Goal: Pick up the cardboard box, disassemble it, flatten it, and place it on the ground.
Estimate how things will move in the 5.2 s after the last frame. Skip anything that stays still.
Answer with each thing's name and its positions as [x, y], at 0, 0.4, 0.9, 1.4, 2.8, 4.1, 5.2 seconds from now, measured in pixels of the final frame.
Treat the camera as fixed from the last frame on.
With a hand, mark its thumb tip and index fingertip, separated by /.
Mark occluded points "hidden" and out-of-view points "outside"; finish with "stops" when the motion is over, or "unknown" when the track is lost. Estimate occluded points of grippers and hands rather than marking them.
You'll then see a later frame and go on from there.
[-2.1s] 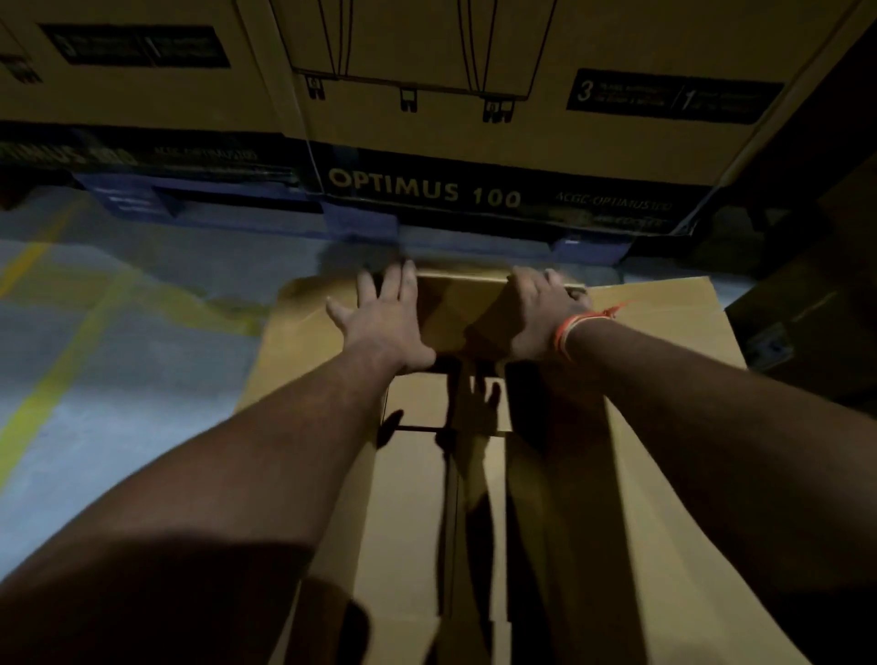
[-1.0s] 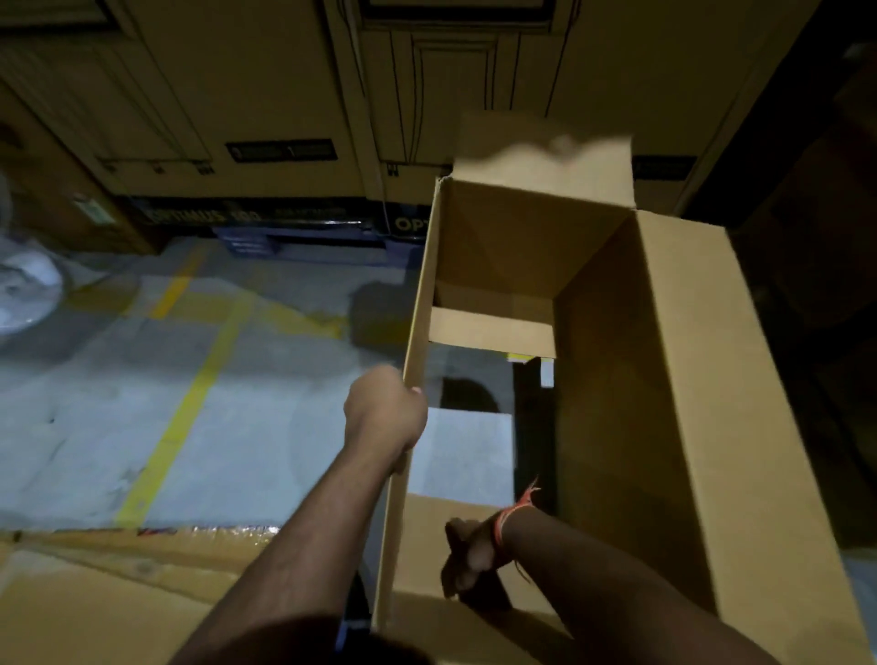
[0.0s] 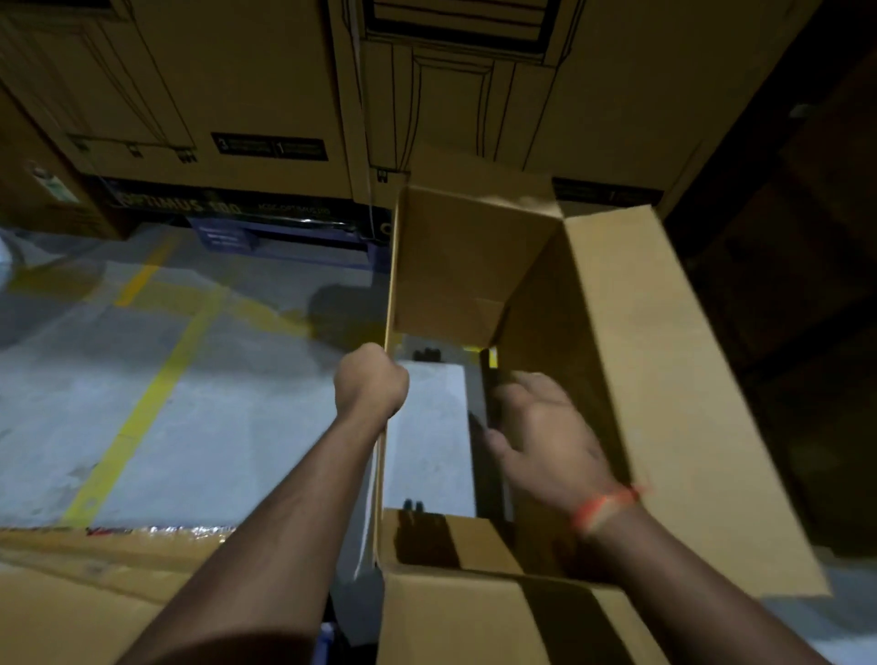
Crompton cardboard box: [528, 411] [547, 439] [558, 427] [627, 486] [676, 561] [500, 462] hidden
left hand: [380, 368]/[382, 379] [398, 379]/[394, 389] [407, 354]/[378, 368] [434, 458]/[371, 394] [436, 480]/[445, 410] [393, 468]/[385, 465] outside
right hand: [485, 429]/[496, 389] [654, 465]/[706, 417] [705, 463]/[714, 455] [734, 519]/[741, 499] [487, 597]/[499, 513] [594, 547]/[602, 549] [31, 557]/[28, 540]

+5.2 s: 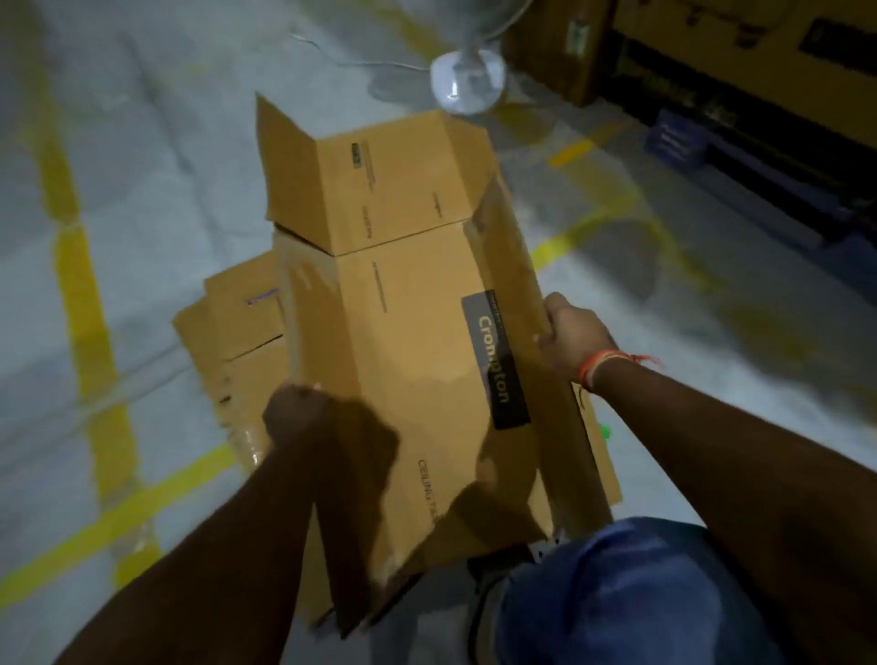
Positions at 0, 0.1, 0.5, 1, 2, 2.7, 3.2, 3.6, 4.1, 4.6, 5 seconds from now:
Crompton cardboard box: [418, 350] [381, 355] [655, 431] stops
left hand: [319, 388]/[311, 394] [282, 410]/[273, 412] [393, 370]/[385, 358] outside unknown
right hand: [540, 334]/[547, 322] [506, 329]/[514, 316] [547, 366]/[569, 332] outside unknown

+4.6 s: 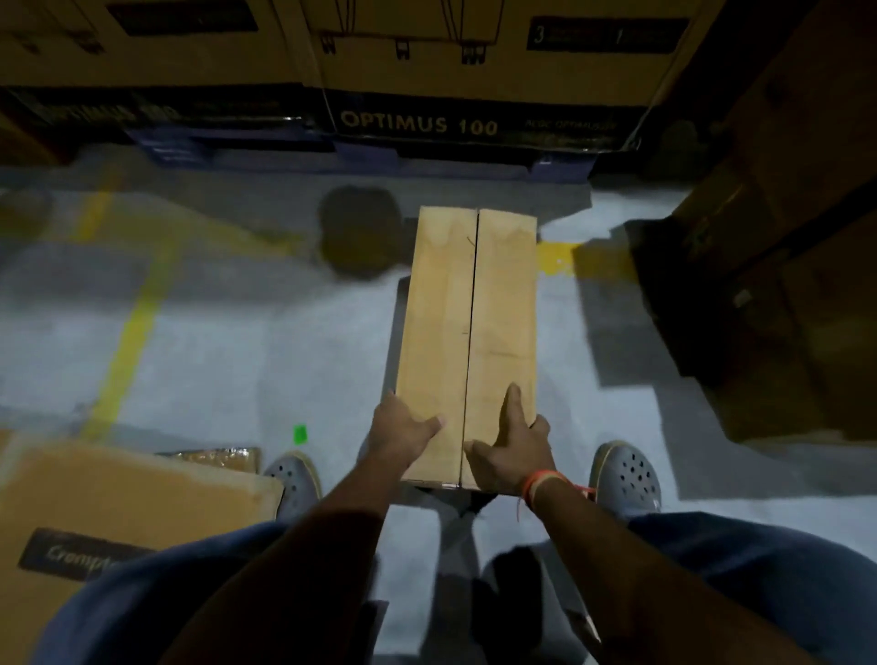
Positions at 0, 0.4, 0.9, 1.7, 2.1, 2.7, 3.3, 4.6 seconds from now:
boAt cardboard box: [469, 343] [430, 339] [485, 350] [511, 342] [528, 354] [453, 353] [454, 354] [467, 356]
left hand: [446, 416]/[396, 401] [457, 423]/[414, 389] [471, 417]/[415, 391] [501, 398]/[488, 369] [456, 394]/[466, 356] [340, 413]/[340, 363] [426, 396]/[426, 412] [437, 322]/[435, 280]
right hand: [468, 444]/[514, 383] [472, 439]/[493, 394] [503, 415]/[552, 399] [571, 335]/[573, 353] [541, 425]/[592, 363] [582, 405]/[607, 380] [495, 410]/[495, 408] [468, 329]/[470, 279]

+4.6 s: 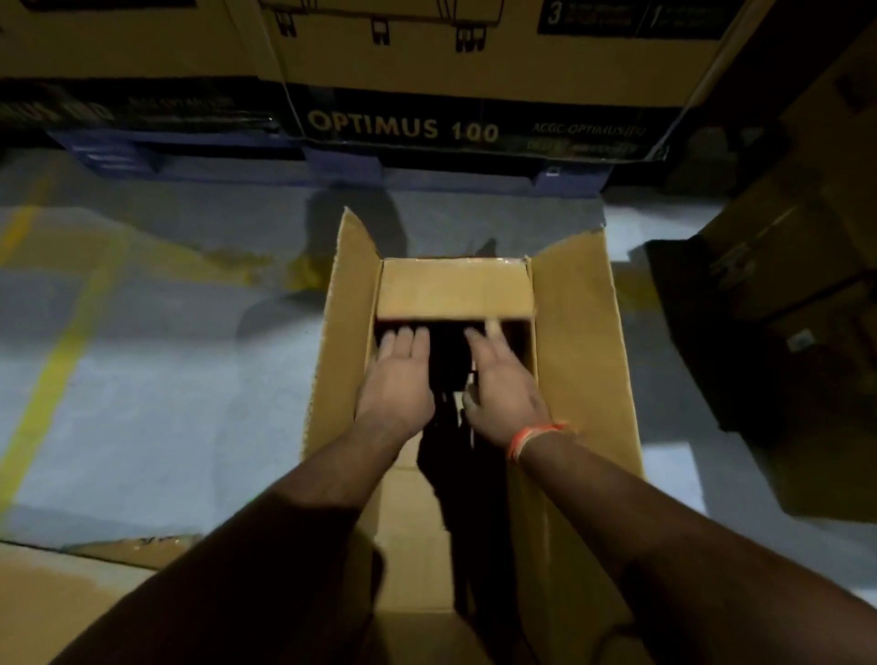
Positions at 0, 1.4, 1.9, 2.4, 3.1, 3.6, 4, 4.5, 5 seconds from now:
boAt cardboard box: [466, 439] [563, 508] [440, 519] [481, 466] [551, 455] [628, 569] outside [631, 632] [497, 472]
left hand: [426, 382]/[422, 327] [289, 416]/[283, 426] [254, 380]/[257, 385] [304, 382]/[310, 384] [316, 495]/[312, 498] [376, 527]/[371, 485] [472, 516]/[529, 543] [522, 552]/[541, 535] [321, 487]/[327, 473]
right hand: [466, 393]/[468, 327] [398, 542]/[407, 470] [497, 580]/[507, 460] [649, 508]/[610, 473] [686, 467]/[663, 402] [769, 541]/[831, 385] outside/[632, 569] outside/[502, 619] [456, 610]/[479, 551]

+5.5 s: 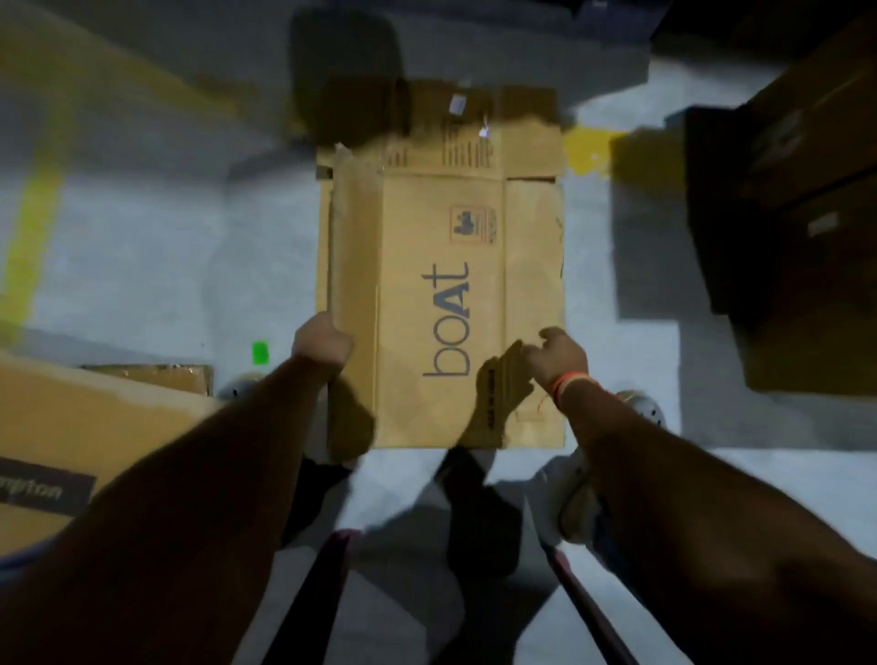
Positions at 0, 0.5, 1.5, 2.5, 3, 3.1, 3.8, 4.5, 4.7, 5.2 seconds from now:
boAt cardboard box: [443, 288] [442, 294] outside outside stops
Crompton cardboard box: [836, 254] [836, 254] [836, 254] [836, 254] [836, 254] [836, 254] outside outside outside [856, 278]
left hand: [345, 344]/[338, 336] [351, 320]/[327, 319] outside unknown
right hand: [525, 346]/[543, 338] [530, 355]/[543, 360] outside [467, 460]/[444, 421] [776, 473]/[803, 453] [857, 460]/outside outside outside outside outside

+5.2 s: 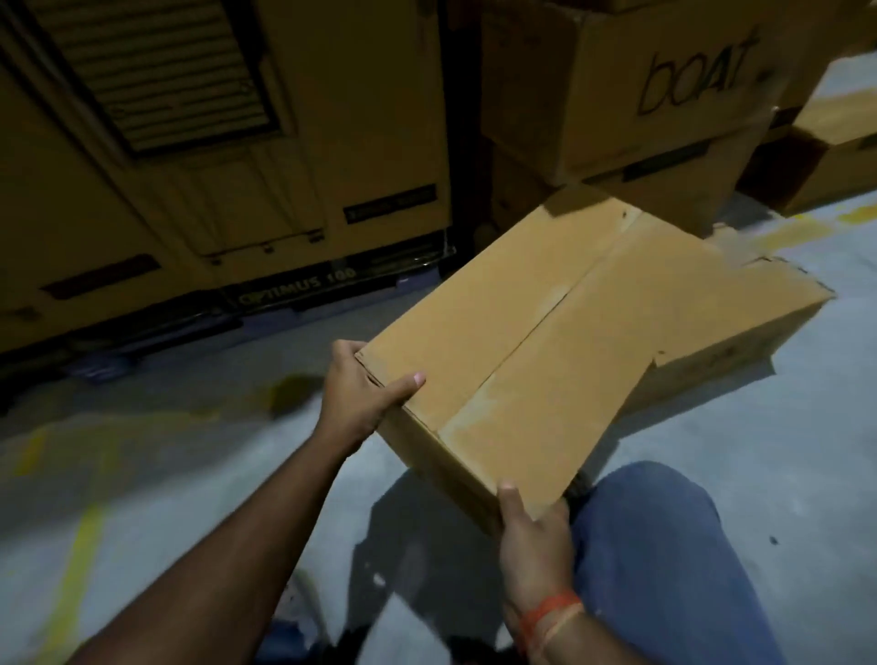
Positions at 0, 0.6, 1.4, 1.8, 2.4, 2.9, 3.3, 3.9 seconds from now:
Crompton cardboard box: [528, 343] [315, 380] [304, 434] [288, 418] [247, 416] [321, 390] [315, 389] [318, 401]
left hand: [421, 377]/[371, 352] [273, 468]/[205, 478] [321, 483]/[263, 511] [313, 467]/[294, 489] [331, 468]/[282, 434] [316, 455]/[277, 470] [334, 432]/[302, 461] [388, 451]/[365, 435]
right hand: [505, 482]/[529, 481] [400, 488]/[428, 462] [377, 470]/[404, 433] [357, 460]/[384, 427] [365, 435]/[365, 439] [350, 446]/[380, 404] [369, 437]/[419, 404] [402, 382]/[424, 382]

